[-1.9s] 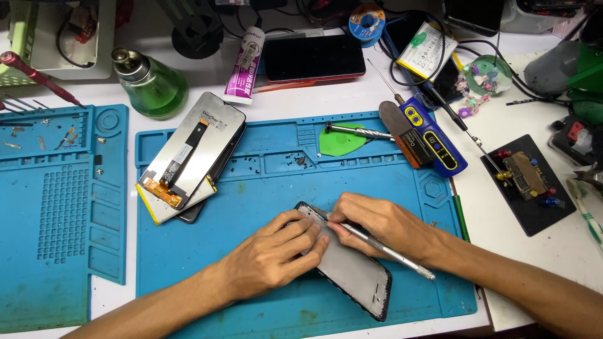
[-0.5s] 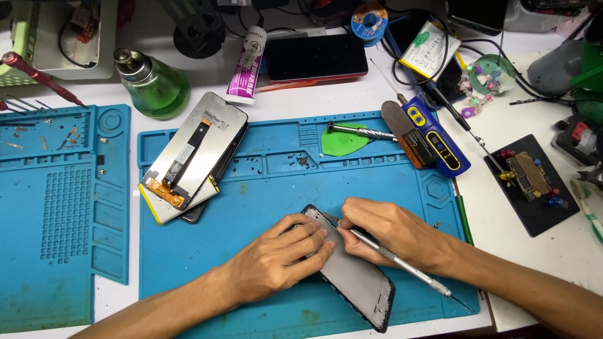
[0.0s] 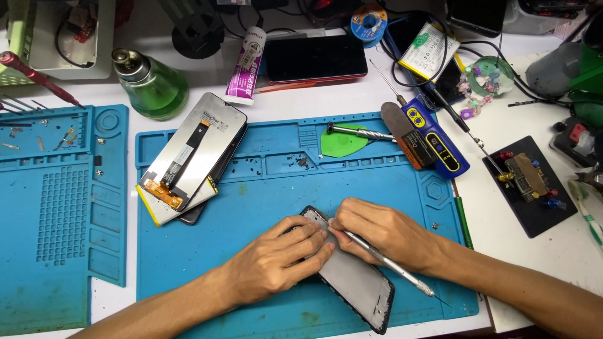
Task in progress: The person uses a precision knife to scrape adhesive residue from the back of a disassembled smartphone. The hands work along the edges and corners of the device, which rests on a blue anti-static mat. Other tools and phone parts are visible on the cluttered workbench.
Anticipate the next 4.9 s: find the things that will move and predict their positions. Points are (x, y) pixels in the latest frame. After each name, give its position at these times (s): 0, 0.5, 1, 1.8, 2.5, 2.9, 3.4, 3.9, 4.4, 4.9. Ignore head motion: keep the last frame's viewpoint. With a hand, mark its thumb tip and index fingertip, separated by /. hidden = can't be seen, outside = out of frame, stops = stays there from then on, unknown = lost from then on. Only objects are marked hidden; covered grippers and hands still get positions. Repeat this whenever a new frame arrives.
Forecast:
silver precision knife: (383, 259) (390, 261) (390, 259) (384, 258) (390, 275) (392, 280) (381, 264) (395, 258) (390, 258) (378, 256)
left hand: (323, 258)/(331, 248) (321, 258)/(330, 249) (321, 257)/(329, 249) (323, 258)/(330, 249) (321, 256)/(330, 248) (320, 255)/(332, 246) (321, 256)/(331, 248) (323, 248)/(318, 251) stops
right hand: (333, 233)/(344, 234) (339, 237)/(350, 240) (339, 235)/(350, 238) (335, 236)/(348, 237) (349, 249)/(356, 253) (345, 243)/(357, 250) (338, 240)/(338, 233) (345, 239)/(348, 231) (342, 238)/(340, 229) (336, 235)/(338, 229)

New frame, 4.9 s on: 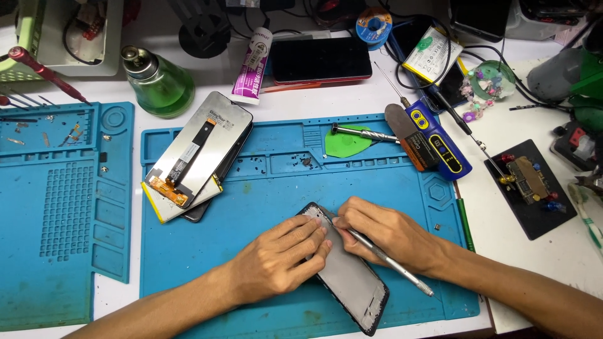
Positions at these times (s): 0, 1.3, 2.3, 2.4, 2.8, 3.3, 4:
phone frame with silver plate and black rim: (344, 269) (344, 267) (347, 265) (350, 260) stops
silver precision knife: (382, 255) (388, 258) (392, 273) (396, 269) (391, 270) (392, 271) (386, 266)
left hand: (328, 249)/(326, 249) (323, 249)/(326, 246) (323, 253)/(329, 246) (321, 254)/(332, 245) (322, 254)/(335, 245) stops
right hand: (340, 234)/(342, 229) (341, 233)/(346, 230) (348, 247)/(347, 236) (347, 244)/(347, 237) (345, 241)/(353, 243) (343, 239)/(354, 242) (339, 237)/(345, 237)

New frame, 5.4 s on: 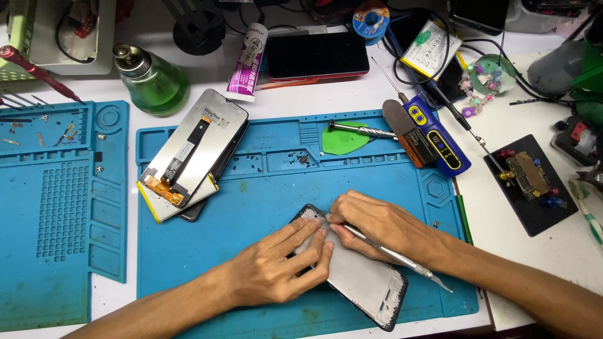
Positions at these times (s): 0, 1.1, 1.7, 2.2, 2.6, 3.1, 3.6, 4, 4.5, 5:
phone frame with silver plate and black rim: (348, 267) (334, 278) (341, 282) (326, 271) (314, 267) (313, 268) (310, 267) (309, 265) (309, 265) (300, 262)
silver precision knife: (384, 250) (398, 258) (385, 236) (405, 229) (412, 250) (406, 252) (406, 241) (402, 242) (402, 239) (412, 238)
left hand: (327, 256)/(329, 252) (322, 253)/(321, 262) (336, 287)/(338, 279) (321, 252)/(325, 249) (319, 251)/(333, 236) (317, 249)/(331, 237) (316, 248)/(330, 241) (317, 249)/(330, 240) (316, 249)/(329, 241) (309, 252)/(326, 235)
right hand: (332, 228)/(336, 226) (351, 227)/(356, 228) (339, 220)/(342, 219) (353, 222)/(363, 218) (364, 231)/(360, 224) (360, 232)/(363, 229) (361, 231)/(360, 223) (353, 227)/(358, 225) (359, 227)/(358, 223) (364, 225)/(360, 218)

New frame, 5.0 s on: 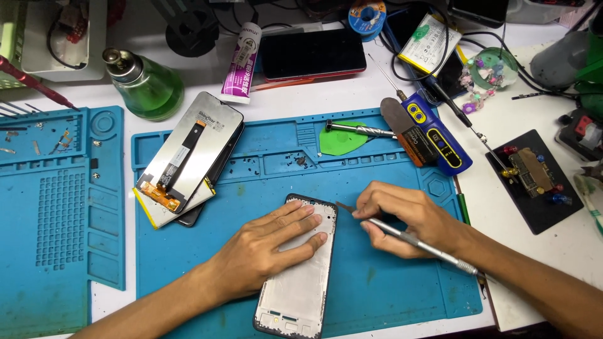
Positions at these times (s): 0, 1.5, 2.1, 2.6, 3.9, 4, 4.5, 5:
silver precision knife: (412, 240) (408, 230) (397, 244) (400, 236) (393, 248) (393, 247) (393, 247) (397, 252)
left hand: (307, 256)/(324, 238) (307, 257)/(322, 237) (307, 256)/(323, 238) (307, 257)/(322, 237) (308, 251)/(325, 240) (308, 251)/(326, 240) (317, 253)/(324, 254) (312, 267)/(327, 251)
right hand: (363, 227)/(359, 220) (357, 220)/(356, 217) (348, 231)/(351, 220) (353, 226)/(349, 219) (347, 229)/(346, 224) (348, 231)/(344, 223) (343, 230)/(342, 226) (342, 225)/(354, 232)

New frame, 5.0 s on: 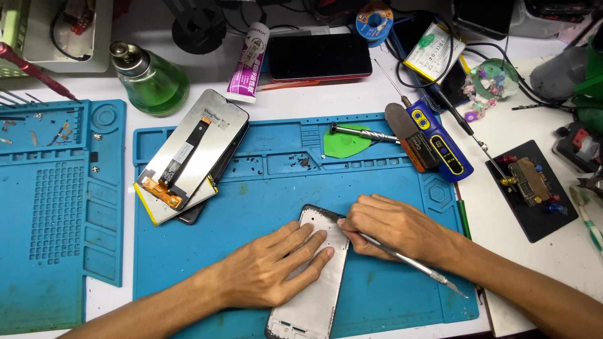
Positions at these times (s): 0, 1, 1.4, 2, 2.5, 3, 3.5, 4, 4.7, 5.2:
silver precision knife: (399, 256) (404, 257) (400, 250) (396, 250) (402, 256) (392, 254) (406, 254) (408, 254) (397, 244) (400, 241)
left hand: (314, 269)/(329, 253) (315, 276)/(336, 259) (316, 275)/(335, 259) (316, 276)/(336, 258) (316, 272)/(336, 257) (316, 269)/(336, 258) (314, 268)/(334, 257) (313, 268)/(334, 257) (312, 262)/(335, 257) (306, 275)/(323, 266)
right hand: (345, 228)/(356, 234) (348, 229)/(361, 236) (340, 230)/(342, 225) (342, 232)/(343, 227) (355, 238)/(353, 229) (343, 231)/(346, 228) (354, 233)/(352, 230) (358, 229)/(360, 233) (345, 230)/(346, 225) (350, 228)/(352, 226)

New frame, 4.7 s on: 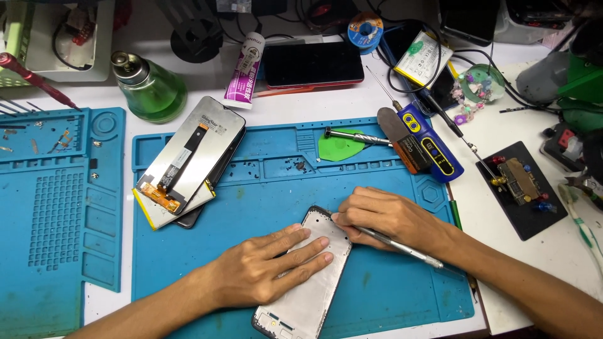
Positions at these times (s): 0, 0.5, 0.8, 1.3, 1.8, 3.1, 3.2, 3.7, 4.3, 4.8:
phone frame with silver plate and black rim: (304, 276) (304, 278) (303, 275) (282, 265) (266, 246) (268, 250) (266, 247) (270, 232) (276, 253) (274, 243)
silver precision knife: (390, 242) (393, 239) (389, 243) (380, 254) (379, 257) (379, 247) (381, 241) (406, 240) (384, 269) (391, 258)
left hand: (308, 261)/(330, 256) (301, 273)/(318, 264) (291, 298)/(312, 263) (273, 290)/(288, 244) (299, 272)/(312, 231) (307, 274)/(313, 235) (300, 270)/(312, 234) (291, 252)/(313, 230) (312, 270)/(318, 232) (303, 262)/(317, 233)

